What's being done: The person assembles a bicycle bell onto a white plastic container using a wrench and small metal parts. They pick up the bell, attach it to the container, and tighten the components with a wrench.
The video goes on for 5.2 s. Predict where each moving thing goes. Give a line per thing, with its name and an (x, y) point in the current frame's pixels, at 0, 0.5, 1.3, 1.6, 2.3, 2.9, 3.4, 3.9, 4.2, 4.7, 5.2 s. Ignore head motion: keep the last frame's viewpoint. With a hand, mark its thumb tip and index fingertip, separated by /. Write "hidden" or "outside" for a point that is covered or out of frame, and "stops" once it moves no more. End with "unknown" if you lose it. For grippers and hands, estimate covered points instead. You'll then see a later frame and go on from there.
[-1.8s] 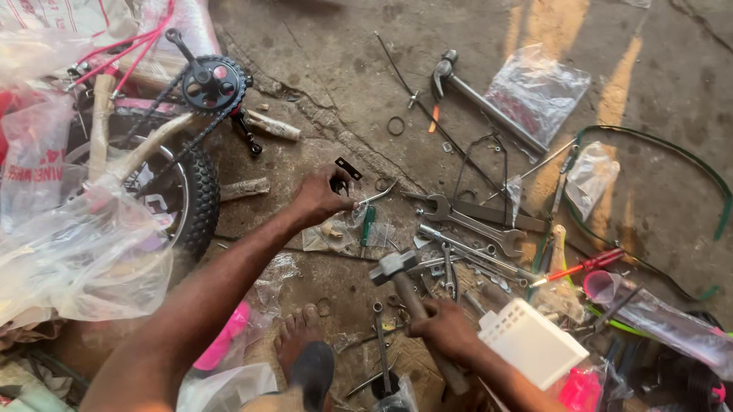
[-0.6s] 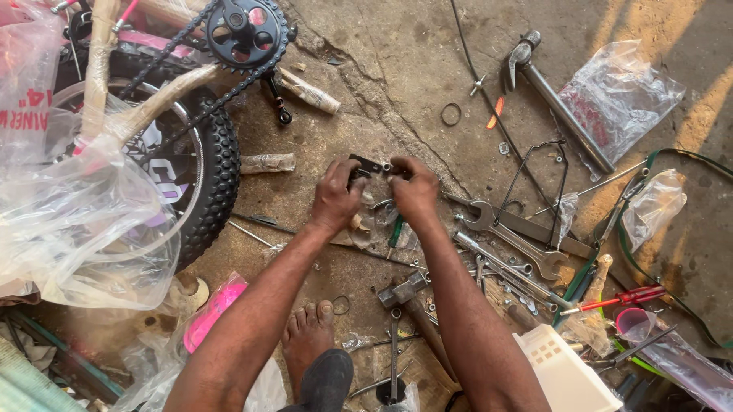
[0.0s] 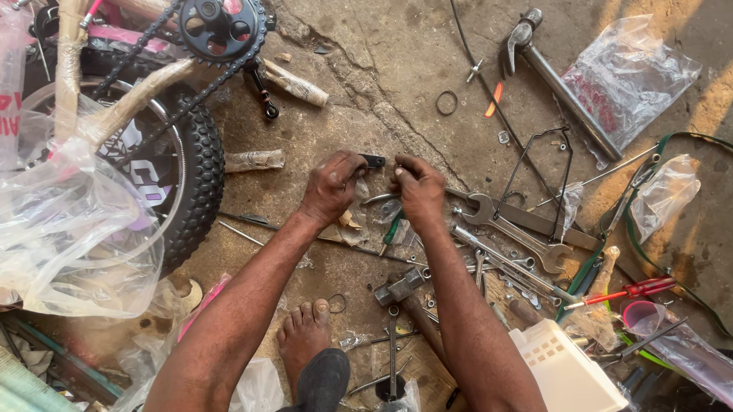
small sledgehammer with wooden handle: (416, 311) (416, 311) (416, 311) (415, 307) (413, 185) (449, 173) (453, 179) stops
black metal bracket: (370, 162) (373, 162) (371, 162) (372, 162) (372, 161) (369, 165) (350, 159) (341, 156) (356, 145) (367, 145) (369, 144)
left hand: (358, 167)/(365, 164) (358, 168)/(365, 161) (362, 169)/(365, 166) (361, 166)/(366, 161) (364, 168)/(367, 164) (359, 174)/(365, 171) (338, 173)/(331, 142) (333, 149)/(328, 154) (349, 146)/(350, 145) (358, 139)/(357, 143) (362, 140)/(360, 140)
right hand: (399, 171)/(397, 158) (388, 162)/(383, 155) (402, 177)/(404, 160) (403, 317)/(422, 292) (399, 200)/(417, 164) (435, 175)/(436, 161) (382, 160)/(381, 148) (379, 161)/(379, 155) (378, 161)/(378, 157) (391, 159)/(392, 161) (386, 151)/(387, 152)

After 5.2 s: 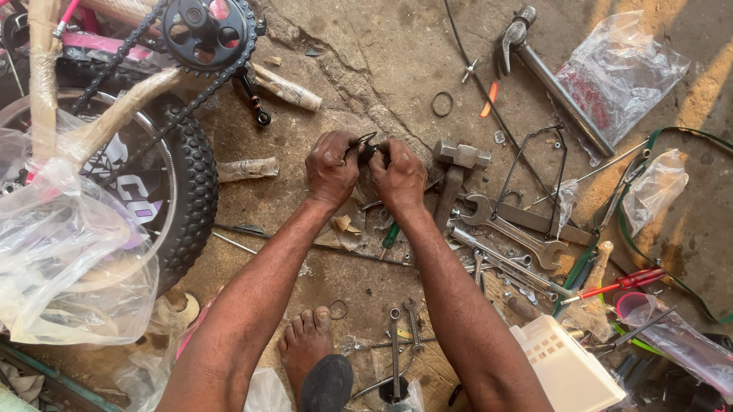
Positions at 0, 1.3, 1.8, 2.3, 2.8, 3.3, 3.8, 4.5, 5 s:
small sledgehammer with wooden handle: (452, 183) (452, 183) (453, 180) (407, 181) (411, 169) (388, 171) (431, 172) stops
black metal bracket: (365, 148) (367, 145) (367, 145) (369, 146) (365, 142) (363, 148) (408, 193) outside outside
white plastic basket: (567, 365) (567, 365) (567, 365) (567, 365) (567, 365) (567, 365) (567, 365) (567, 365) (528, 364)
left hand: (358, 144)/(355, 144) (358, 142)/(358, 140) (351, 140)/(357, 143) (355, 141)/(359, 142) (347, 144)/(349, 142) (348, 150)/(351, 147) (401, 197)/(396, 184) outside outside
right hand: (382, 154)/(384, 155) (401, 154)/(403, 147) (440, 203)/(471, 172) (395, 197)/(421, 165) (402, 184)/(421, 155) (383, 184)/(403, 151) (440, 204)/(432, 193) outside (477, 384)/(488, 370)

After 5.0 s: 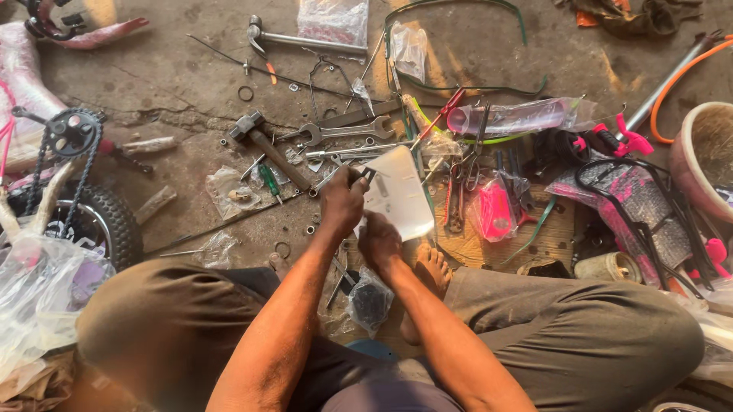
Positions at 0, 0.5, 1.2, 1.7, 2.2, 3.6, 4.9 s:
white plastic basket: (397, 192) (381, 189) (390, 194) (394, 191) (395, 195) (391, 199) (387, 193)
left hand: (364, 178)/(359, 177) (356, 178)/(353, 179) (354, 175)/(351, 178) (358, 176)/(355, 181) (359, 180)/(356, 185) (350, 185)/(350, 181) (349, 181)/(346, 180)
right hand: (365, 223)/(365, 211) (388, 202)/(387, 195) (372, 197)/(367, 194) (373, 200)/(383, 194) (361, 193)/(370, 197) (367, 217)/(368, 220) (372, 217)/(373, 219)

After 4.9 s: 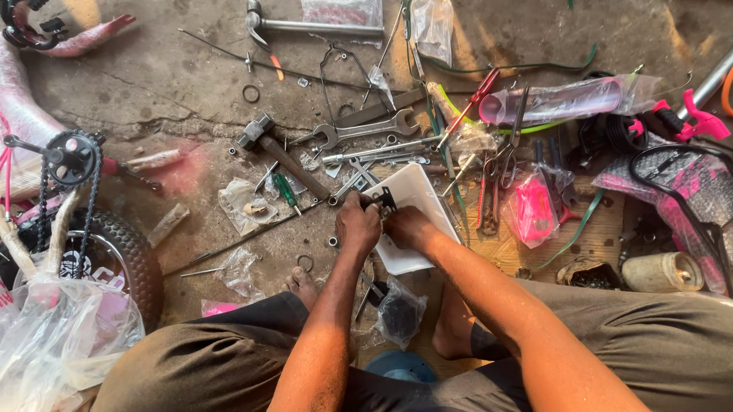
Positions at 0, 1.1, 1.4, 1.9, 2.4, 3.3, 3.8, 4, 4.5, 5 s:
black metal bracket: (383, 201) (370, 202) (364, 203) (361, 211) (399, 226) (401, 192) (391, 185) (377, 185) (394, 179) (398, 182)
white plastic basket: (412, 215) (400, 225) (386, 233) (370, 217) (390, 245) stops
small metal plate with bolts: hidden hidden hidden hidden hidden (397, 174) (381, 174) (367, 177) (364, 167) (365, 168)
left hand: (372, 207)/(368, 205) (363, 203)/(357, 203) (352, 208)/(348, 202) (353, 222)/(347, 212) (396, 202)/(392, 194) (396, 190)/(393, 186) (380, 182)/(374, 180) (361, 182)/(360, 175) (358, 172)/(354, 171) (358, 174)/(356, 171)
right hand: (397, 233)/(398, 234) (373, 204)/(380, 199) (358, 208)/(362, 208) (353, 211)/(350, 197) (408, 202)/(391, 200) (407, 176)/(401, 175) (395, 170)/(383, 165) (394, 178)/(379, 164) (402, 161)/(390, 155) (402, 164)/(393, 159)

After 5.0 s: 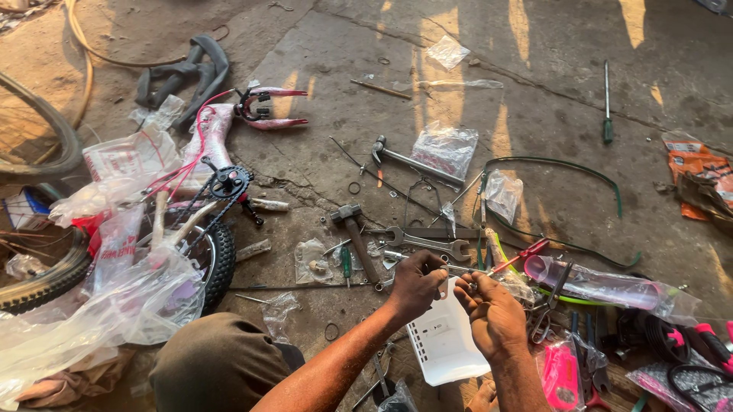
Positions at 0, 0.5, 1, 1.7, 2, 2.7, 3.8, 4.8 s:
black metal bracket: (473, 291) (462, 303) (457, 303) (462, 303) (468, 304) (457, 309) (458, 323) (451, 319)
white plastic basket: (448, 338) (448, 338) (448, 338) (448, 338) (448, 338) (448, 338) (425, 307) (422, 290)
small metal plate with bolts: (451, 269) (452, 283) (447, 288) (450, 294) (454, 295) (445, 274) hidden hidden
left hand: (444, 271)/(443, 269) (453, 280)/(450, 281) (445, 287)/(455, 285) (457, 287)/(463, 284) (460, 279)/(459, 279) (441, 259)/(440, 258) (451, 308)/(454, 304) (448, 301)/(450, 309)
right hand: (481, 278)/(474, 272) (462, 282)/(463, 280) (452, 288)/(449, 284) (466, 282)/(466, 277) (478, 275)/(460, 275) (491, 282)/(450, 291) (454, 332)/(460, 333) (445, 325)/(443, 326)

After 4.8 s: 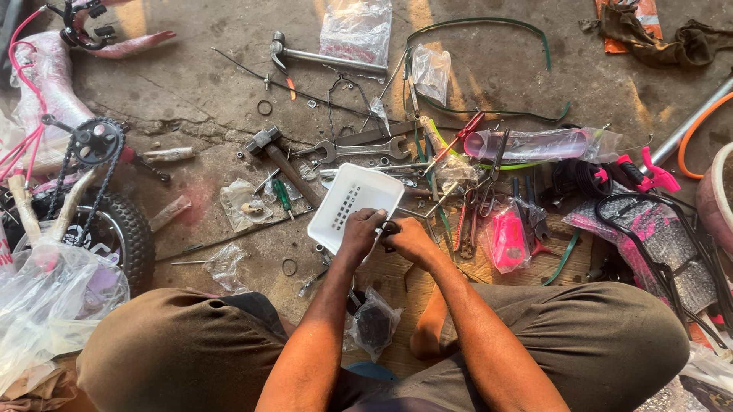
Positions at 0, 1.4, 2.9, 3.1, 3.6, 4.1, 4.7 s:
black metal bracket: (388, 230) (371, 180) (379, 192) (374, 189) (372, 191) (376, 198) (386, 213)
white plastic basket: (354, 209) (367, 175) (345, 174) (341, 173) (340, 177) (341, 184) (342, 194)
left hand: (382, 213)/(386, 220) (354, 181)/(362, 169) (365, 190)/(370, 185) (365, 189)/(367, 184) (364, 188)/(368, 180) (368, 201)/(372, 200) (375, 212)/(380, 209)
right hand: (383, 238)/(381, 239) (387, 174)/(390, 163) (386, 182)/(383, 173) (375, 186)/(377, 182) (374, 185)/(374, 173) (390, 191)/(383, 187) (388, 217)/(393, 204)

